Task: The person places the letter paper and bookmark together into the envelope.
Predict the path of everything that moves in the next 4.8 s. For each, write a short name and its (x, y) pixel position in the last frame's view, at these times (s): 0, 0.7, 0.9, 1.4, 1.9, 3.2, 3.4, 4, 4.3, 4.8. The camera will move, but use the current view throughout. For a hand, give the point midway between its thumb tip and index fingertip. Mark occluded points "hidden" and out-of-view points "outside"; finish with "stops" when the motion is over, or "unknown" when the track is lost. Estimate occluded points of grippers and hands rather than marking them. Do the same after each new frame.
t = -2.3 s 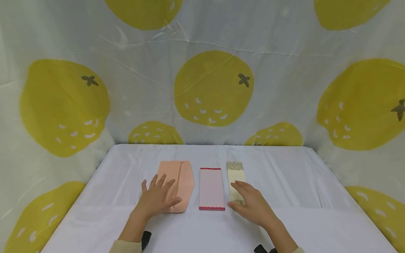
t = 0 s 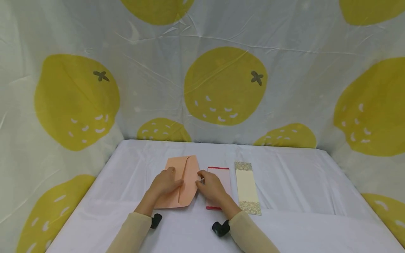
right hand: (201, 179) (202, 177) (202, 177) (203, 177) (204, 178) (225, 171) (235, 173) (234, 182) (232, 183) (232, 185)

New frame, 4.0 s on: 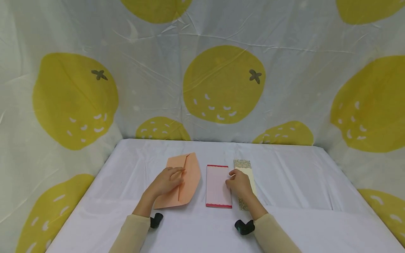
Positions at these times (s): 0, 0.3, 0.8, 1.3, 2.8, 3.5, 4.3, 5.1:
pink letter paper with red edges: (218, 186) (216, 187) (216, 187) (216, 186) (214, 177) (203, 174) (196, 176) (190, 177)
right hand: (234, 180) (231, 181) (231, 182) (233, 182) (228, 169) (218, 167) (211, 169) (202, 171)

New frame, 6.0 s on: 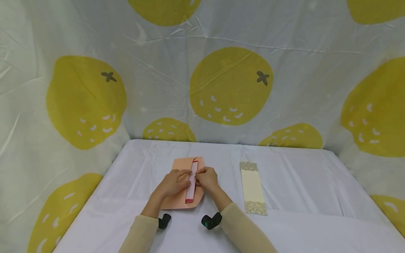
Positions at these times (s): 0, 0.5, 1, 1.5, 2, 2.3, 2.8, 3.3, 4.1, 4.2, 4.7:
right hand: (200, 176) (196, 178) (194, 178) (195, 179) (206, 176) (214, 176) (228, 177) (245, 177) (269, 179) stops

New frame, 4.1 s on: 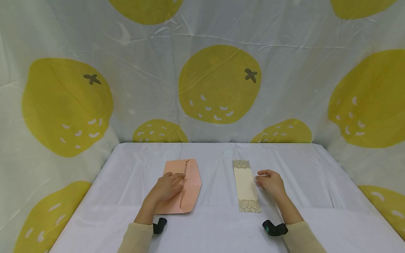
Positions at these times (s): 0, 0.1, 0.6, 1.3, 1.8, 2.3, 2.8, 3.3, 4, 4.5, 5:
cream bookmark with patterned ends: (246, 185) (246, 185) (246, 185) (246, 185) (244, 184) (244, 184) (247, 184) (245, 183) (223, 183) (205, 184) (200, 184)
right hand: (262, 177) (262, 177) (260, 177) (257, 178) (256, 177) (255, 177) (256, 174) (255, 172) (236, 173) (218, 174) (212, 175)

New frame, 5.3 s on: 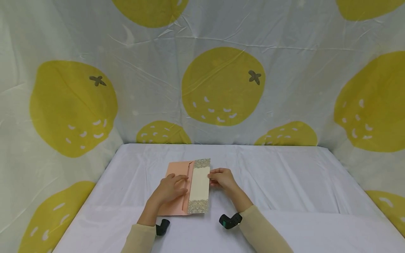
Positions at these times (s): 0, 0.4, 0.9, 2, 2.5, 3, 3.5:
cream bookmark with patterned ends: (199, 185) (197, 184) (195, 185) (190, 186) (188, 187) stops
right hand: (212, 176) (211, 175) (207, 176) (199, 177) (196, 179) (192, 179) (191, 180)

